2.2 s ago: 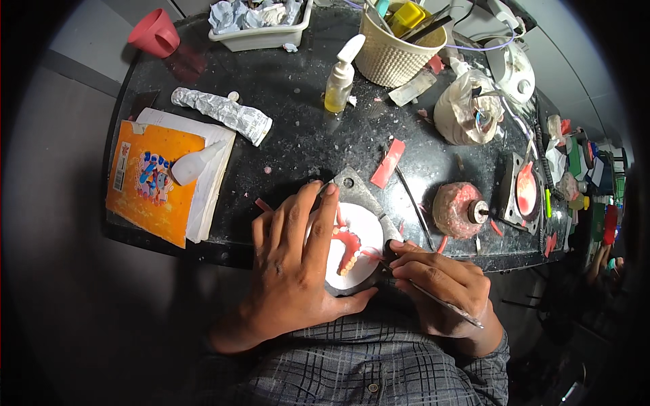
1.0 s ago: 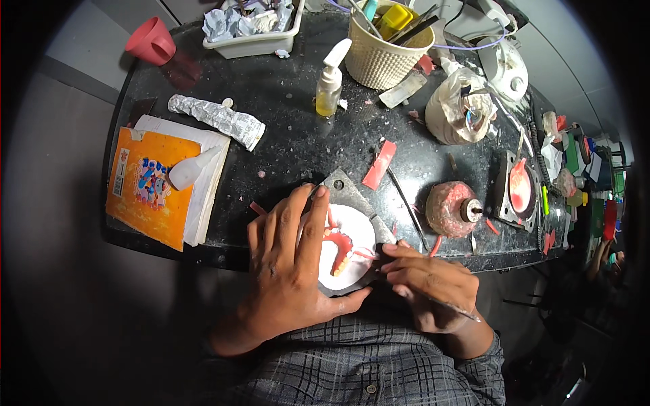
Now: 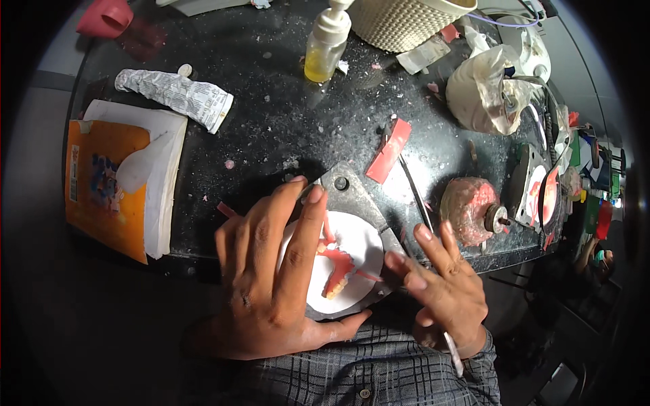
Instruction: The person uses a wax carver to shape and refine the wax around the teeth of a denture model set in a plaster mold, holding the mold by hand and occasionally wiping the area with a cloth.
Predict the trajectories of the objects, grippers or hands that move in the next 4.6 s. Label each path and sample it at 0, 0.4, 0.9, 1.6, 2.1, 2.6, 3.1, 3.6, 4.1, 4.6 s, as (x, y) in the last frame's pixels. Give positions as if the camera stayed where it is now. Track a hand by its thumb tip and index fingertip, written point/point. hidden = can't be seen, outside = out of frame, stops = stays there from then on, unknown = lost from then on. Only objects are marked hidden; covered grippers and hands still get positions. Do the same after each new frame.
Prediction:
metal wax carver: (439, 320) (404, 328) (388, 313) (357, 272) (358, 276) (358, 274) (406, 303) (444, 316) (457, 315) (396, 311)
left hand: (346, 307)/(317, 194) (353, 303)/(319, 188) (344, 305)/(325, 188) (346, 301)/(323, 190) (344, 301)/(324, 189) (341, 301)/(324, 187) (345, 304)/(325, 186) (345, 310)/(325, 188) (318, 316)/(309, 200) (331, 311)/(315, 208)
right hand: (399, 315)/(393, 271) (367, 326)/(366, 283) (378, 311)/(367, 294) (388, 310)/(369, 284) (388, 303)/(370, 287) (387, 303)/(370, 286) (393, 283)/(387, 264) (419, 334)/(427, 291) (445, 355)/(442, 295) (382, 304)/(375, 294)

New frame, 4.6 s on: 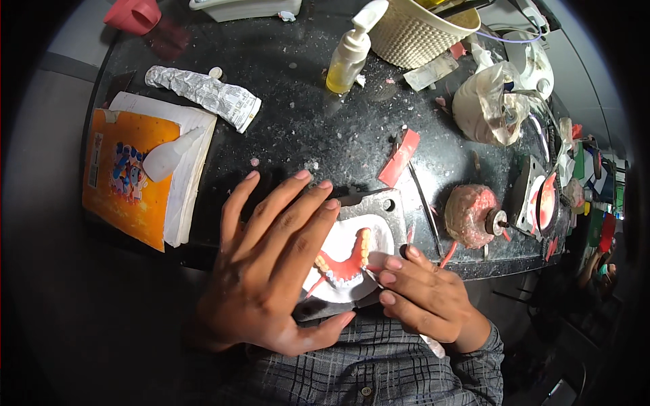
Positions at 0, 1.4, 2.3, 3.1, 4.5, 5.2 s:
metal flask with plaster mold and wax denture: (344, 256) (352, 250) (355, 252) (350, 253) (334, 244) (336, 249)
metal wax carver: (400, 309) (398, 309) (449, 318) (445, 320) (430, 313) (441, 305)
left hand: (340, 304)/(331, 206) (364, 282)/(343, 198) (373, 288)/(345, 207) (372, 294)/(361, 219) (363, 295)/(370, 275) (372, 300)/(359, 269)
right hand: (387, 302)/(382, 292) (385, 302)/(377, 288) (444, 347)/(436, 313) (413, 310)/(422, 297) (391, 301)/(402, 287) (392, 299)/(401, 283)

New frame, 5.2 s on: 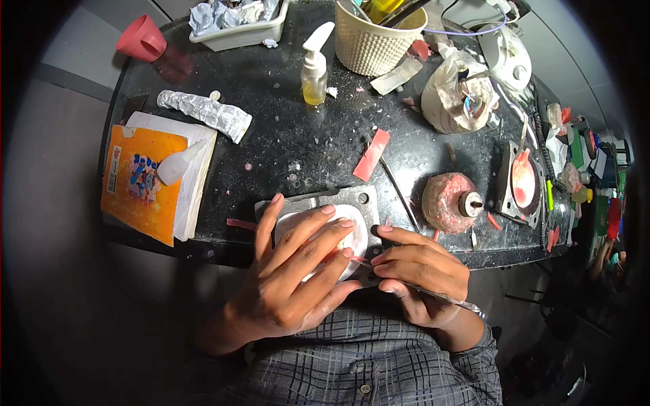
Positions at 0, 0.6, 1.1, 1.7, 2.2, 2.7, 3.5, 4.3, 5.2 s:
metal wax carver: (421, 289) (424, 287) (419, 294) (416, 293) (435, 290) (432, 303) (443, 277) (419, 244) (389, 223)
left hand: (357, 288)/(342, 258) (349, 286)/(343, 260) (350, 288)/(347, 261) (350, 287)/(350, 264) (349, 286)/(344, 269) (327, 298)/(307, 255) (352, 304)/(335, 267) (334, 308)/(276, 209) (320, 285)/(292, 258)
right hand: (374, 284)/(380, 268) (380, 278)/(385, 266) (373, 280)/(383, 265) (376, 279)/(381, 267) (399, 283)/(405, 268) (394, 319)/(390, 268) (429, 322)/(422, 267) (403, 261)/(429, 278) (390, 280)/(404, 273)

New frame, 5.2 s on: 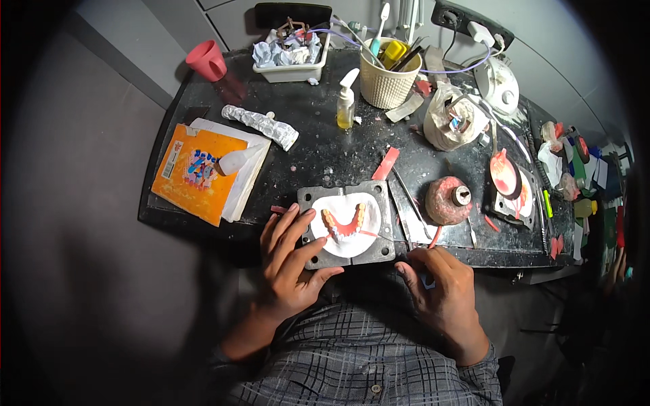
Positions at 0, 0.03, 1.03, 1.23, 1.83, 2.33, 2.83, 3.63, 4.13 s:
left hand: (342, 271)/(321, 241) (342, 270)/(320, 241) (341, 270)/(318, 241) (345, 272)/(320, 241) (327, 270)/(305, 239) (344, 273)/(323, 242) (342, 274)/(327, 243) (342, 278)/(325, 244) (336, 276)/(323, 246)
right hand: (401, 267)/(413, 261) (402, 267)/(413, 261) (399, 264)/(409, 260) (398, 263)/(407, 259) (404, 261)/(410, 254) (400, 264)/(406, 258) (374, 271)/(379, 249) (348, 269)/(341, 241) (348, 269)/(342, 240)

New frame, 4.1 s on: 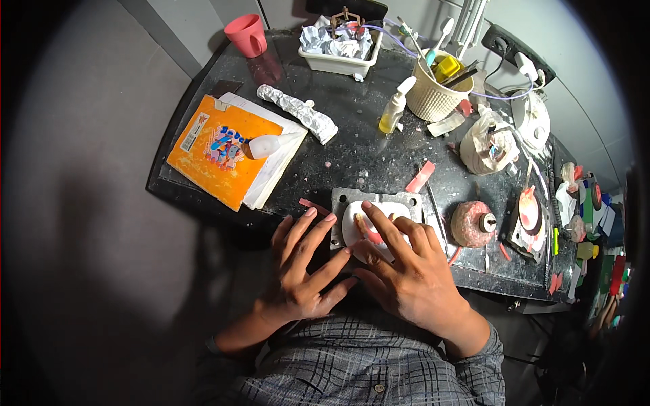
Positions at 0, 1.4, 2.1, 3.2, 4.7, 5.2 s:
metal flask with plaster mold and wax denture: (376, 229) (378, 229) (376, 229) (375, 230) (349, 190) (422, 148)
double-ended metal wax spatula: (486, 256) (486, 256) (486, 256) (486, 256) hidden (483, 238)
left hand: (354, 280)/(345, 249) (348, 276)/(345, 249) (342, 267)/(343, 258) (346, 275)/(335, 241) (309, 155)/(388, 165) (392, 102)/(454, 135)
right hand: (368, 275)/(366, 245) (360, 279)/(363, 251) (363, 278)/(365, 246) (363, 272)/(365, 247) (458, 267)/(473, 254) (484, 258)/(490, 241)

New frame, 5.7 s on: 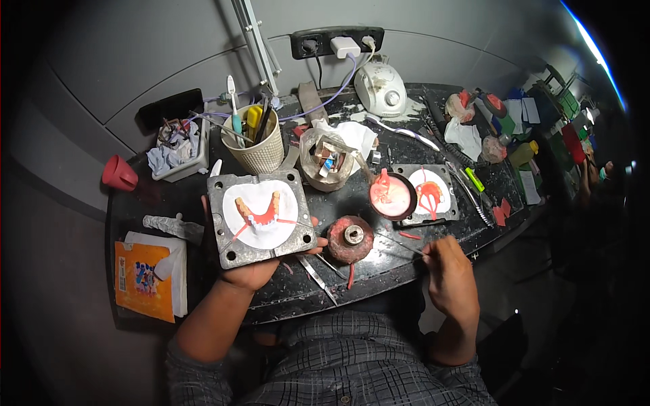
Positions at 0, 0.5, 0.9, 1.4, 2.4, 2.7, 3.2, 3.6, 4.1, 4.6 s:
metal flask with plaster mold and wax denture: (261, 216) (273, 221) (272, 223) (271, 225) (269, 225) (263, 231) (265, 234) (267, 228) (274, 238) (275, 242)
double-ended metal wax spatula: (417, 252) (432, 242) (418, 238) (413, 237) (416, 236) (420, 241) (427, 239) (427, 237) (390, 285) (354, 296)
left hand: (210, 203)/(279, 186) (216, 204)/(283, 185) (222, 208)/(281, 191) (214, 208)/(286, 190) (190, 233)/(287, 183) (182, 214)/(282, 174) (212, 199)/(290, 185) (185, 214)/(276, 176) (203, 212)/(276, 180) (201, 216)/(280, 186)
right hand: (428, 258)/(430, 252) (414, 243)/(422, 234) (407, 240)/(413, 232) (408, 240)/(415, 231) (413, 237)/(418, 228) (414, 240)/(417, 232) (418, 236)/(417, 229) (420, 234)/(417, 229) (376, 286)/(383, 275) (323, 294)/(340, 278)

